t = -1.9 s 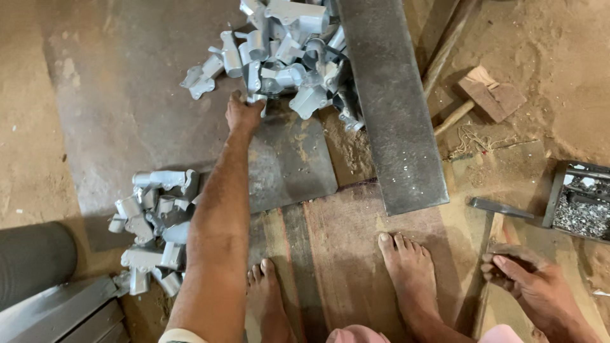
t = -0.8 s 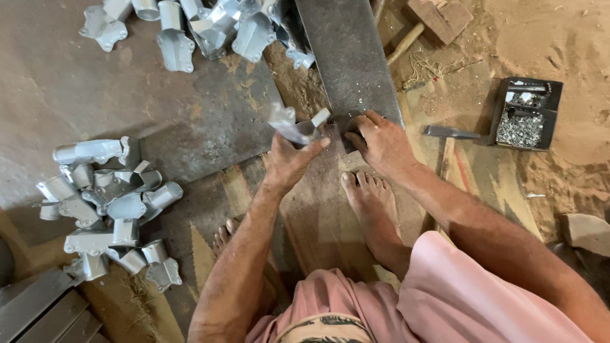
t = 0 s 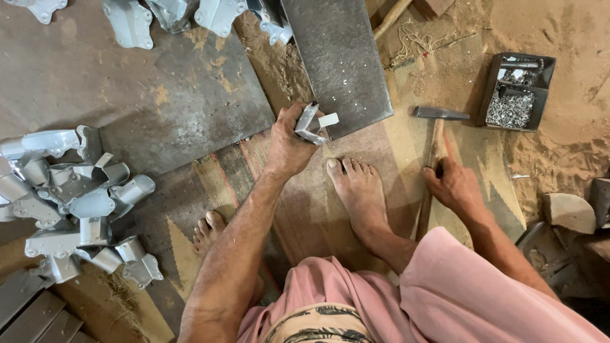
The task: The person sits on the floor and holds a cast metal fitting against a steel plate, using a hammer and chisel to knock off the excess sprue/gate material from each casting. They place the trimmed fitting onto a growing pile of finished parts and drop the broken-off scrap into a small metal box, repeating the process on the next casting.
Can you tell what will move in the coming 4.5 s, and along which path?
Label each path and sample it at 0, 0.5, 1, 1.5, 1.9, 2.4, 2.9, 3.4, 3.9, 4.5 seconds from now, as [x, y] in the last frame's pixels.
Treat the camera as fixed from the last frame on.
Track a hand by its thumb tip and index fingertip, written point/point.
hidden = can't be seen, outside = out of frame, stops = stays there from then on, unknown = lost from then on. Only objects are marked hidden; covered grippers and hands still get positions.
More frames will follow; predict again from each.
wooden-handled steel hammer: [438, 131] [418, 118] [366, 126] [382, 126] [372, 127] [398, 104] [389, 124] [427, 150] [418, 101] [443, 116]
silver tubular metal fitting: [313, 125] [306, 123] [310, 121] [310, 119] [310, 120] [314, 127] [296, 125] [344, 124] [301, 114] [27, 199]
left hand: [320, 136]/[315, 116] [314, 135]/[311, 112] [315, 129]/[309, 106] [317, 129]/[307, 105] [316, 130]/[307, 105] [318, 134]/[310, 117] [304, 135]/[283, 111] [353, 134]/[342, 101] [313, 124]/[293, 100] [102, 81]/[86, 71]
right hand: [427, 171]/[440, 172] [431, 169]/[427, 174] [401, 169]/[412, 163] [403, 163]/[413, 156] [398, 165]/[411, 154] [420, 148]/[426, 144] [407, 156]/[416, 147] [420, 165]/[423, 156] [419, 152]/[417, 160] [426, 162]/[426, 164]

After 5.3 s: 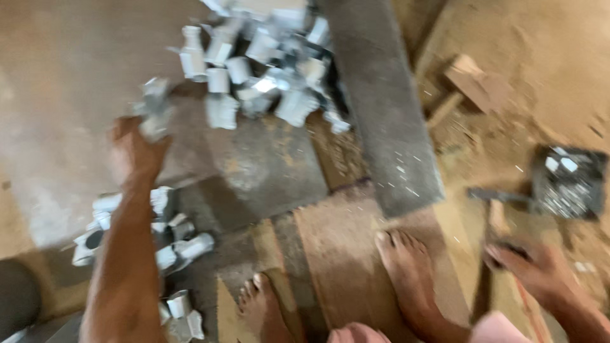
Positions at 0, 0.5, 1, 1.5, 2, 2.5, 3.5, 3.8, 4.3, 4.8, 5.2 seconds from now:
wooden-handled steel hammer: [498, 212] [498, 212] [498, 212] [498, 213] [498, 206] [425, 216] [423, 204] [488, 213] [469, 194] [446, 197] [485, 187]
silver tubular metal fitting: [155, 107] [278, 207] [310, 200] [361, 209] [375, 210] [377, 210] [378, 208] [379, 208] [360, 197] [409, 196] [350, 200]
left hand: [171, 136]/[142, 116] [272, 215]/[268, 176] [323, 210]/[296, 178] [368, 215]/[359, 192] [371, 218]/[372, 195] [375, 218]/[372, 193] [369, 217]/[366, 188] [366, 215]/[366, 191] [366, 201]/[347, 170] [394, 199]/[386, 168] [344, 208]/[325, 174]
right hand: [494, 244]/[482, 236] [394, 204]/[396, 197] [397, 198]/[399, 192] [489, 252]/[509, 251] [512, 249]/[518, 255] [458, 258]/[468, 254] [454, 250]/[450, 255] [503, 254]/[494, 247] [479, 240]/[486, 237] [471, 245]/[477, 234] [480, 237]/[477, 254]

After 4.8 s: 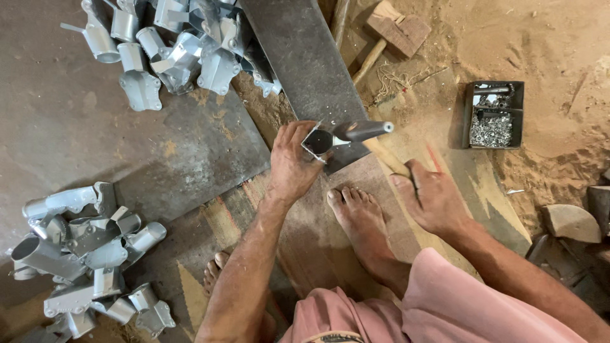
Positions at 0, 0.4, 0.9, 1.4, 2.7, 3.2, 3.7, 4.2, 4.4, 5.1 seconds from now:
wooden-handled steel hammer: [374, 144] [416, 130] [427, 149] [427, 149] [427, 149] [434, 151] [400, 143] [366, 156] [347, 164] [343, 159]
silver tubular metal fitting: [320, 142] [272, 158] [143, 223] stops
silver tubular metal fitting: [139, 80] [139, 80] [139, 80] [135, 88] [283, 158] [303, 158] stops
left hand: [329, 155]/[315, 125] [285, 174]/[259, 144] [136, 232]/[115, 224] [164, 123]/[129, 99] [300, 172]/[291, 154] [316, 172]/[308, 152] [316, 174]/[304, 140] stops
right hand: [404, 185]/[409, 174] [419, 179]/[420, 196] [344, 210]/[336, 194] [438, 183]/[435, 186] [359, 139]/[353, 137] [438, 193]/[453, 190] [426, 192]/[433, 192] [395, 195]/[404, 190] [388, 199]/[397, 192] [386, 199]/[396, 188]

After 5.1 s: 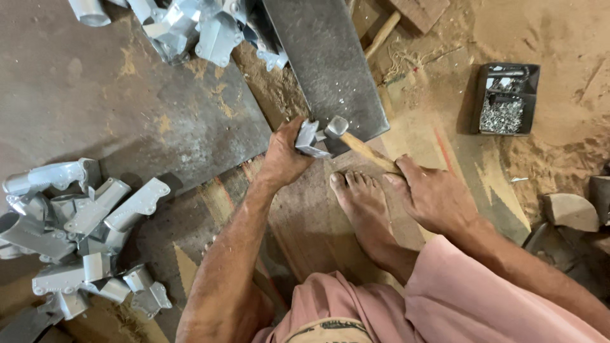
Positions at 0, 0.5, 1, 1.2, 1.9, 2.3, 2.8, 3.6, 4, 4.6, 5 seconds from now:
wooden-handled steel hammer: [351, 140] [367, 126] [358, 152] [400, 119] [400, 121] [433, 113] [435, 133] [435, 133] [435, 133] [435, 133] [440, 134]
silver tubular metal fitting: [312, 139] [312, 138] [312, 139] [293, 128] [336, 115] [160, 128] [16, 165] stops
silver tubular metal fitting: [173, 30] [173, 30] [173, 30] [173, 30] [173, 30] [173, 30] [173, 30] [30, 54] [253, 132] [300, 139] [314, 142]
left hand: [317, 152]/[307, 120] [313, 151]/[307, 129] [316, 149]/[306, 120] [297, 143]/[282, 111] [337, 129]/[326, 94] [194, 124]/[168, 119] [184, 65]/[160, 38] [49, 98]/[71, 80] [293, 157]/[282, 122] [311, 152]/[306, 135] [320, 155]/[313, 132]
right hand: [394, 184]/[404, 173] [400, 169]/[407, 170] [394, 181]/[402, 160] [416, 162]/[422, 149] [415, 160]/[420, 159] [428, 157]/[430, 178] [455, 161]/[445, 152] [398, 148]/[395, 147] [327, 138]/[342, 131] [430, 148]/[440, 146] [448, 173]/[460, 175]

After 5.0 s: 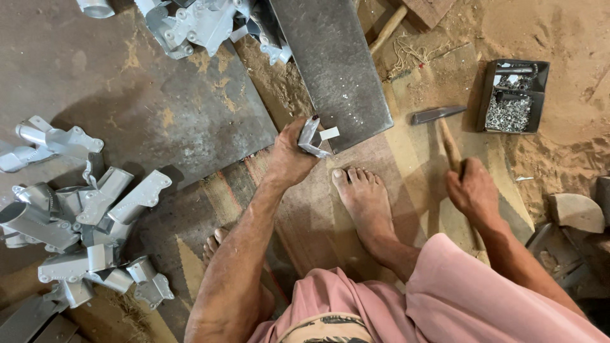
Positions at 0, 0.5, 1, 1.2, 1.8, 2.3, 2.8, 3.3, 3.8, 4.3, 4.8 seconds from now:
wooden-handled steel hammer: [444, 131] [390, 138] [376, 150] [365, 138] [360, 140] [371, 138] [378, 146] [406, 120] [403, 120] [386, 130] [422, 128]
silver tubular metal fitting: [315, 137] [315, 138] [315, 138] [315, 137] [315, 139] [318, 139] [318, 138] [316, 137] [296, 125] [337, 115] [275, 132]
left hand: [322, 151]/[315, 127] [323, 152]/[313, 120] [321, 152]/[311, 120] [320, 151]/[311, 122] [319, 149]/[313, 126] [318, 151]/[314, 125] [316, 147]/[313, 125] [311, 146]/[311, 122] [313, 139]/[284, 109] [351, 133]/[339, 90] [279, 150]/[261, 117]
right hand: [452, 171]/[464, 172] [422, 177]/[435, 177] [401, 181]/[414, 173] [403, 180]/[417, 175] [404, 179]/[416, 171] [405, 176]/[418, 171] [401, 179]/[414, 171] [429, 161]/[429, 155] [421, 158]/[428, 161] [420, 163]/[425, 159] [419, 164]/[420, 175]

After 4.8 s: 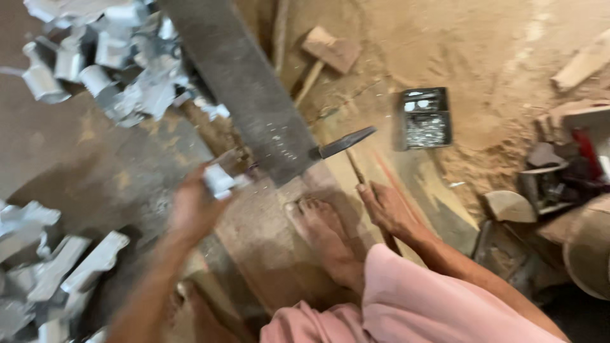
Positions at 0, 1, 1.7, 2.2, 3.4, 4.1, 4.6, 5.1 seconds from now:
wooden-handled steel hammer: [352, 156] [326, 170] [326, 170] [326, 170] [336, 170] [317, 177] [300, 174] [299, 178]
silver tubular metal fitting: [222, 179] hidden hidden hidden outside stops
silver tubular metal fitting: [41, 74] [41, 74] outside [203, 159] [263, 174] stops
left hand: [231, 195]/[212, 167] [51, 109]/[23, 74] [11, 121]/[18, 102] [224, 186]/[211, 156] [269, 191]/[268, 172] [268, 192]/[267, 173] [268, 192]/[268, 164] [268, 189]/[267, 160]
right hand: [361, 188]/[367, 198] [324, 201]/[328, 195] [419, 165]/[412, 160] [484, 185]/[472, 177] [360, 211]/[372, 208] [344, 227]/[354, 230] [337, 230]/[349, 228] [336, 232]/[347, 230]

